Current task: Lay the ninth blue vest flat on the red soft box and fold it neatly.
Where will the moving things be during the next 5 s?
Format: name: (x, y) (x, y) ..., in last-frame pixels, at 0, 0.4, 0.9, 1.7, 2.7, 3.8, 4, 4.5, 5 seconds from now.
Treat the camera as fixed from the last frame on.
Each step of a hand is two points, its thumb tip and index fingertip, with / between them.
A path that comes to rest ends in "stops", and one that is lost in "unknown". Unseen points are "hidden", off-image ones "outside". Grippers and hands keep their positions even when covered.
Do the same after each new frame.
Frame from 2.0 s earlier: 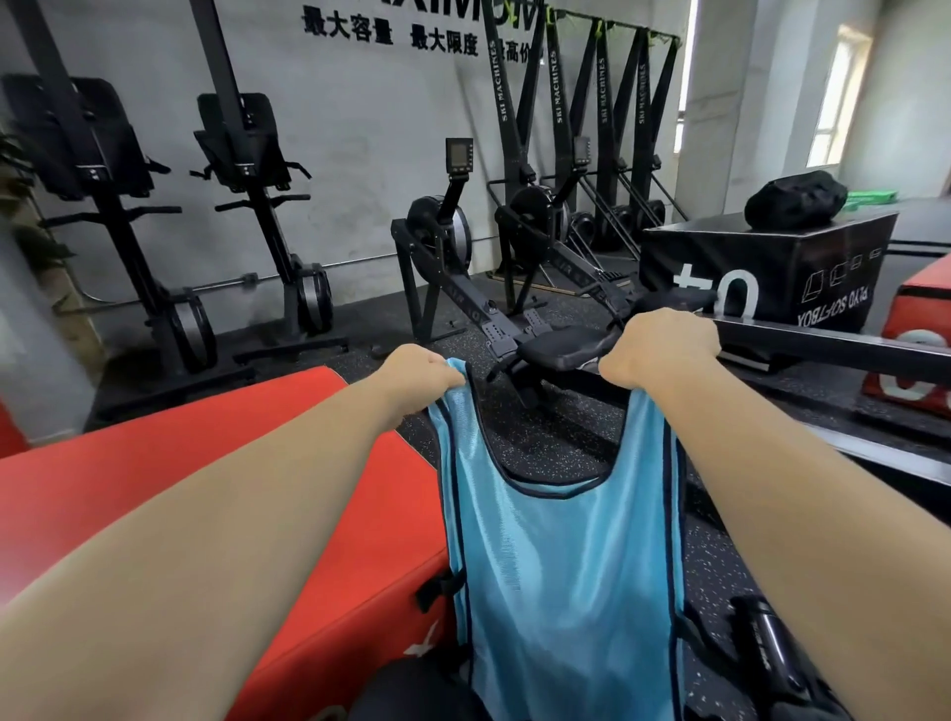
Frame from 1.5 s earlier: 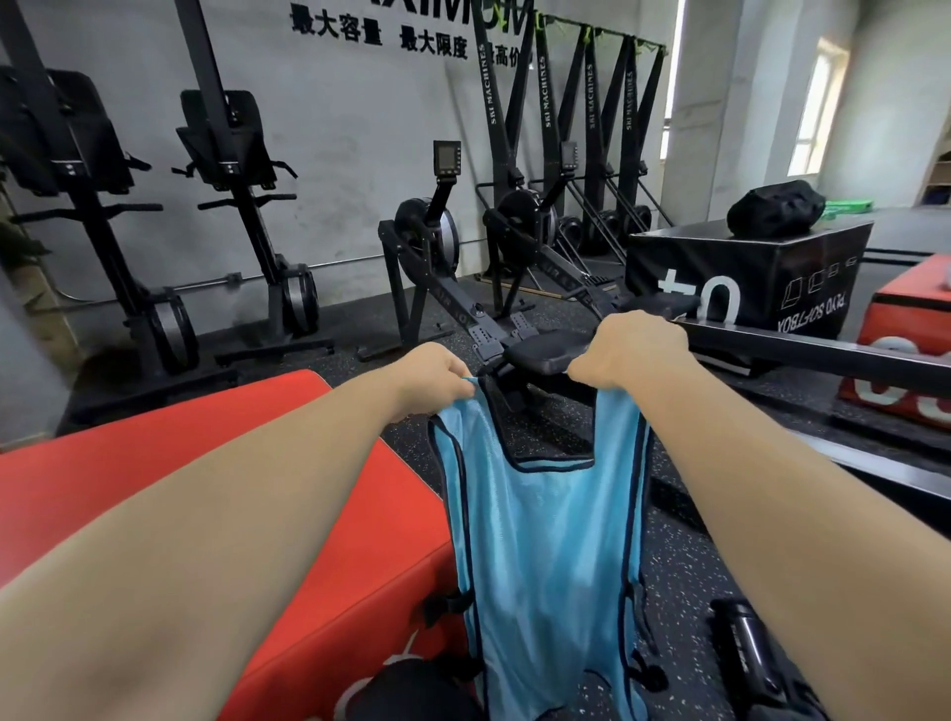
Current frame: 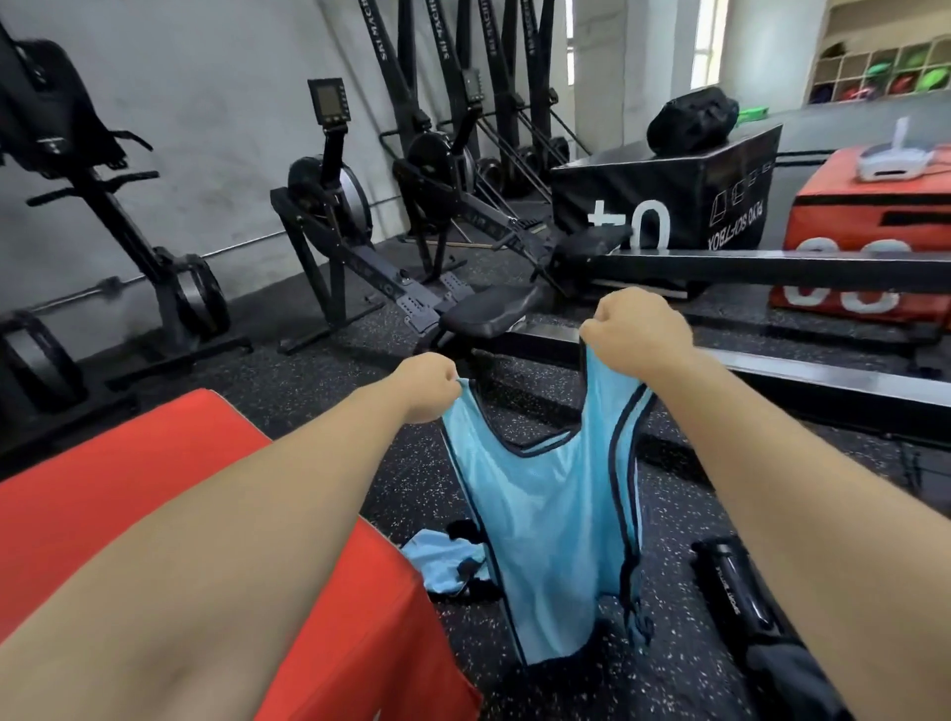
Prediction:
light blue vest with black trim: (553, 513) (546, 482) (529, 491) (466, 421) (170, 572) (43, 686) (78, 654) (90, 680) (69, 708)
left hand: (454, 376)/(448, 392) (457, 350)/(455, 364) (433, 343)/(429, 357) (360, 253)/(353, 275) outside outside outside/(68, 719) outside outside
right hand: (598, 316)/(605, 330) (603, 321)/(614, 339) (620, 329)/(624, 340) (498, 259)/(519, 270) (18, 533)/(57, 547) (100, 677)/(129, 642) (212, 662)/(253, 613) outside/(176, 692) (267, 673)/(287, 640)

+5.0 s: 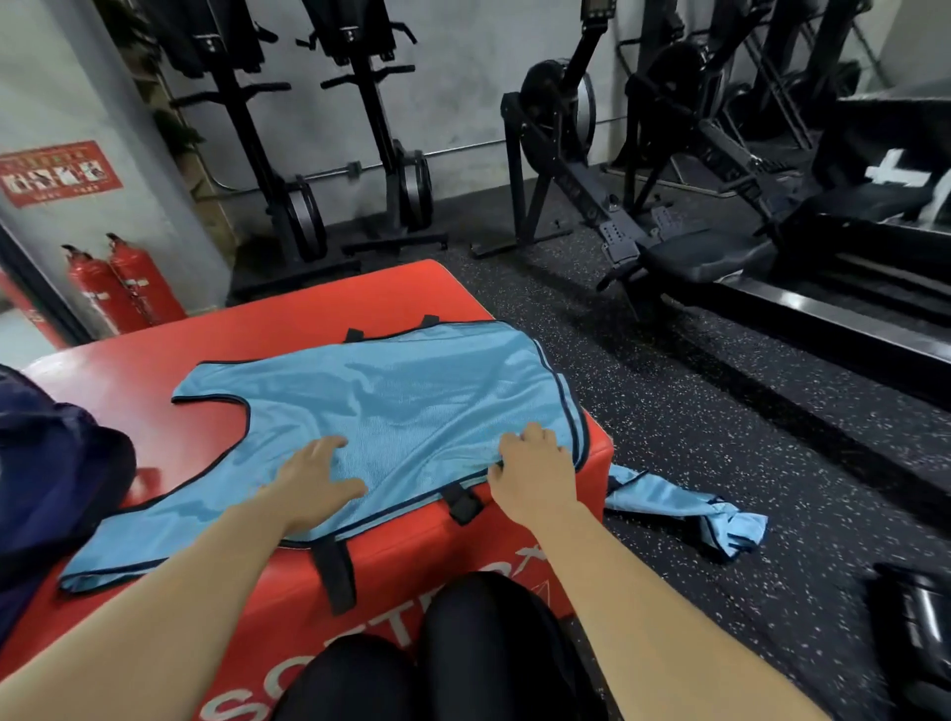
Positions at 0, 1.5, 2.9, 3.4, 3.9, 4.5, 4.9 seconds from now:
light blue vest with black trim: (379, 424) (337, 443) (315, 392) (327, 378) (324, 371) (400, 421) (428, 424)
left hand: (368, 491)/(344, 443) (306, 439)/(269, 408) (460, 352)/(459, 363) (475, 339)/(464, 342) (485, 346)/(451, 330) (440, 282)/(441, 295) (463, 315)/(469, 319)
right hand: (494, 458)/(505, 446) (370, 402)/(401, 364) (520, 399)/(534, 398) (518, 396)/(532, 398) (503, 397)/(496, 400) (526, 384)/(512, 378) (551, 405)/(537, 397)

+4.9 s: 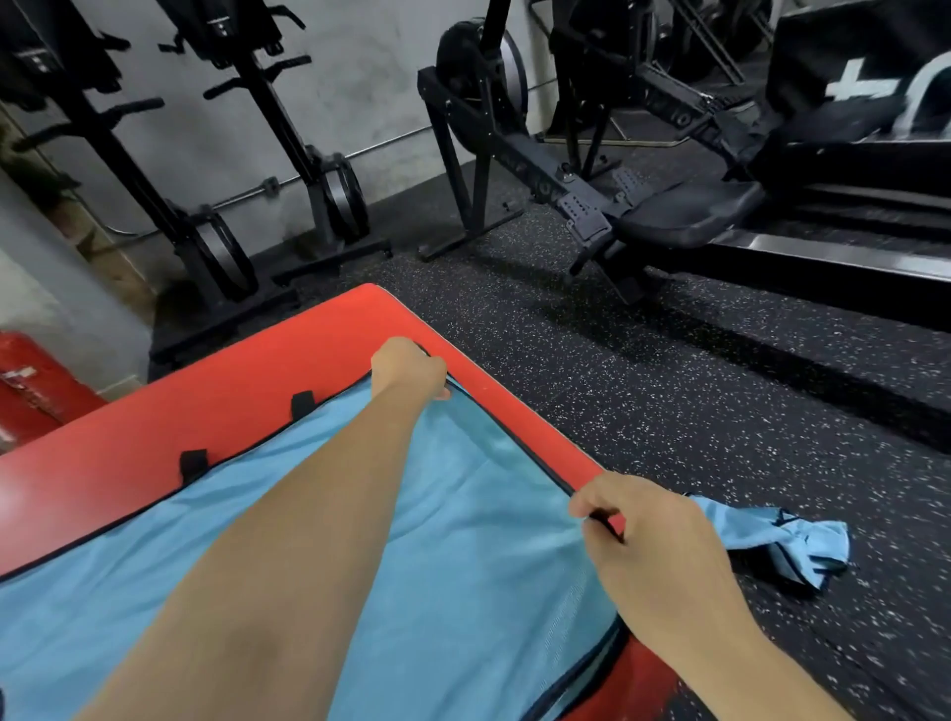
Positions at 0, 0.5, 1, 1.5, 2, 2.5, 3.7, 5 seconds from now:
light blue vest with black trim: (401, 572) (396, 582) (246, 670) (246, 670) (246, 670) (246, 670) (246, 670) (314, 564)
left hand: (421, 369)/(432, 374) (456, 379)/(470, 384) (388, 646)/(350, 540) outside/(177, 666) outside outside outside (197, 496)/(185, 480)
right hand: (593, 519)/(569, 511) (580, 562)/(584, 539) (512, 610)/(514, 494) (405, 638)/(423, 514) (409, 642)/(425, 520) (350, 653)/(358, 554) outside (336, 417)/(335, 390)

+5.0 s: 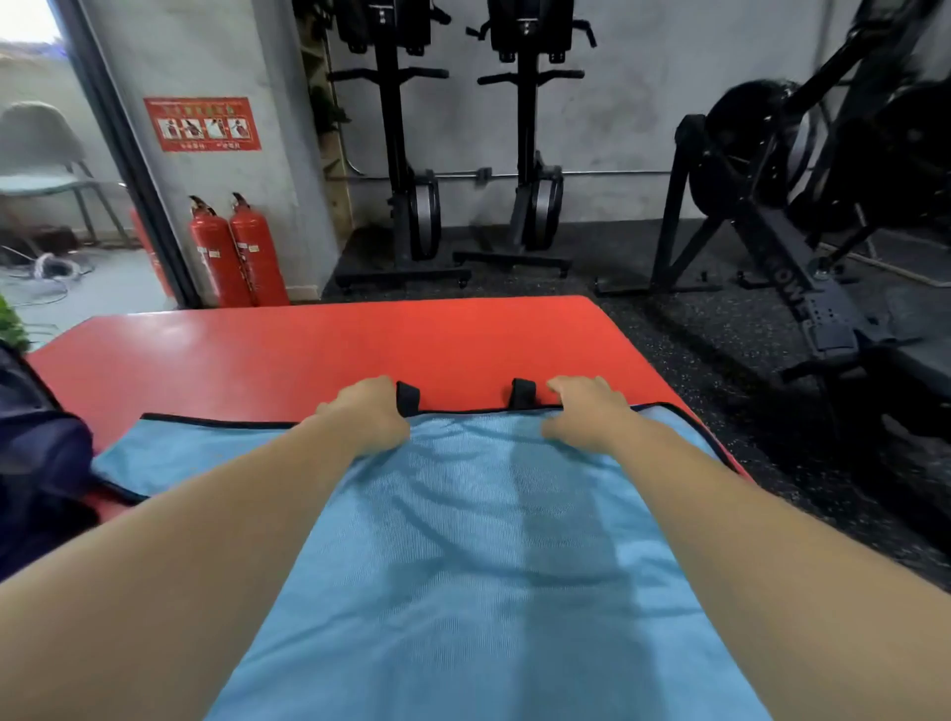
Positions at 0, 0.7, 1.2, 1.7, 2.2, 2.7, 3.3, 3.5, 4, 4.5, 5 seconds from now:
light blue vest with black trim: (475, 565) (459, 562) (460, 562) (482, 591) (482, 591) (457, 575) (462, 584) (455, 698) outside outside outside
left hand: (395, 431)/(388, 410) (406, 413)/(407, 398) (389, 395)/(371, 396) (486, 463)/(453, 431) (492, 468)/(454, 424) (373, 427)/(369, 400) (343, 399)/(337, 395) (304, 472)/(288, 477) (166, 665)/(199, 658) outside outside
right hand: (549, 422)/(551, 392) (537, 402)/(528, 386) (549, 384)/(557, 354) (559, 437)/(583, 405) (516, 460)/(535, 412) (594, 414)/(584, 401) (637, 407)/(628, 396) (706, 467)/(720, 477) (833, 631)/(830, 639) outside outside

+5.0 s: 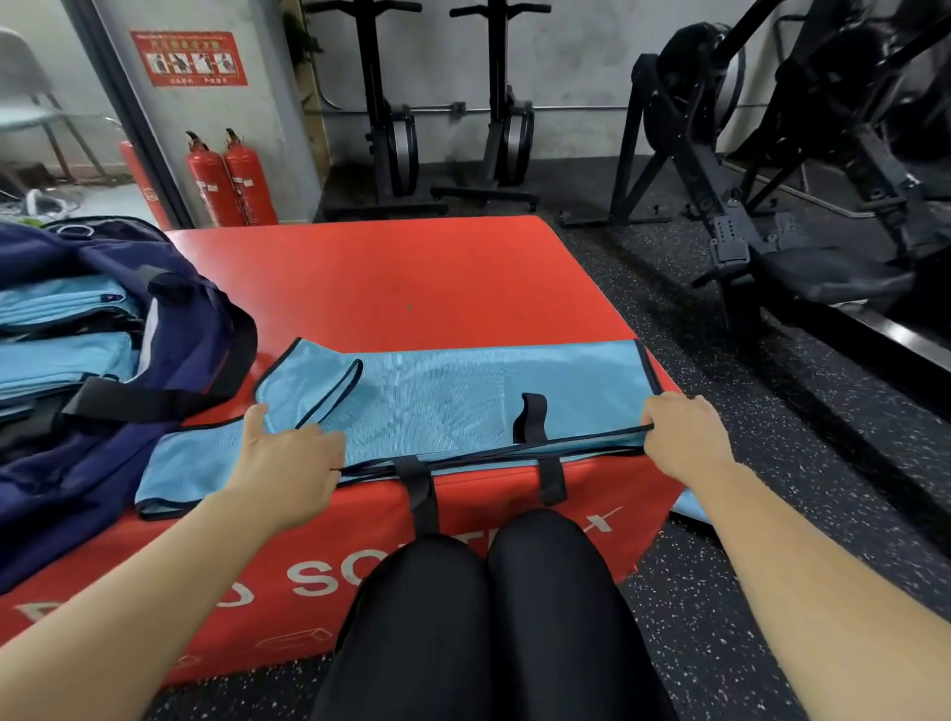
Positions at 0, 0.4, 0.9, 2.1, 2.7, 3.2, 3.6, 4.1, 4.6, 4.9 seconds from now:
light blue vest with black trim: (446, 413) (454, 417) (458, 416) (471, 424) (462, 421) (462, 421) (462, 421) (482, 420) (473, 391) (492, 380)
left hand: (332, 453)/(335, 459) (344, 464)/(346, 473) (396, 418)/(419, 429) (486, 466)/(477, 405) (487, 472)/(477, 403) (493, 461)/(482, 399) (476, 424)/(457, 405) (390, 364)/(389, 363) (409, 362)/(397, 325) (355, 382)/(353, 358)
right hand: (665, 427)/(647, 421) (692, 429)/(671, 417) (598, 383)/(590, 384) (608, 459)/(582, 446) (566, 403)/(589, 365) (577, 403)/(599, 365) (579, 389)/(602, 375) (642, 345)/(624, 344) (549, 333)/(546, 310) (416, 418)/(423, 395)

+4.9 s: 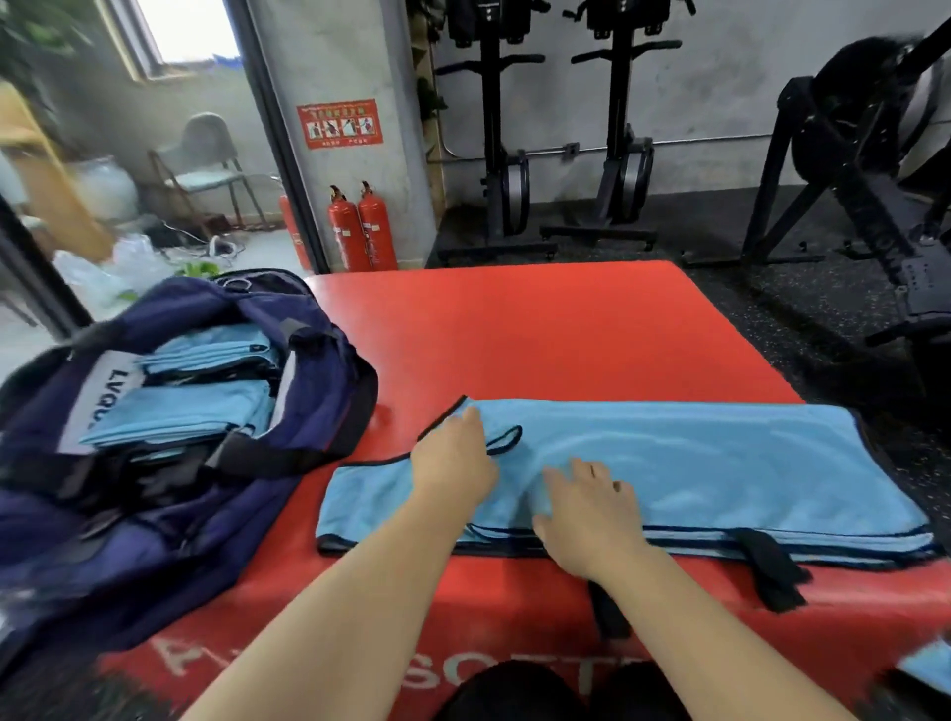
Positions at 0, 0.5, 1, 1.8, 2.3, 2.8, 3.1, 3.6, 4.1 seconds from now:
light blue vest with black trim: (632, 468) (610, 478) (600, 483) (620, 480) (683, 522) (729, 483) (749, 482) (749, 485) (761, 483)
left hand: (471, 452)/(470, 424) (348, 502)/(317, 473) (322, 503)/(302, 502) (366, 438)/(352, 452) (655, 399)/(640, 415) (596, 524)/(573, 458) (623, 527)/(619, 443) (642, 538)/(618, 468) (763, 505)/(679, 428)
right hand: (537, 504)/(545, 474) (508, 506)/(514, 492) (463, 534)/(463, 510) (532, 551)/(576, 507) (584, 439)/(613, 427) (781, 457)/(787, 465) (943, 502)/(926, 496) (947, 524)/(946, 526) (813, 487)/(820, 454)

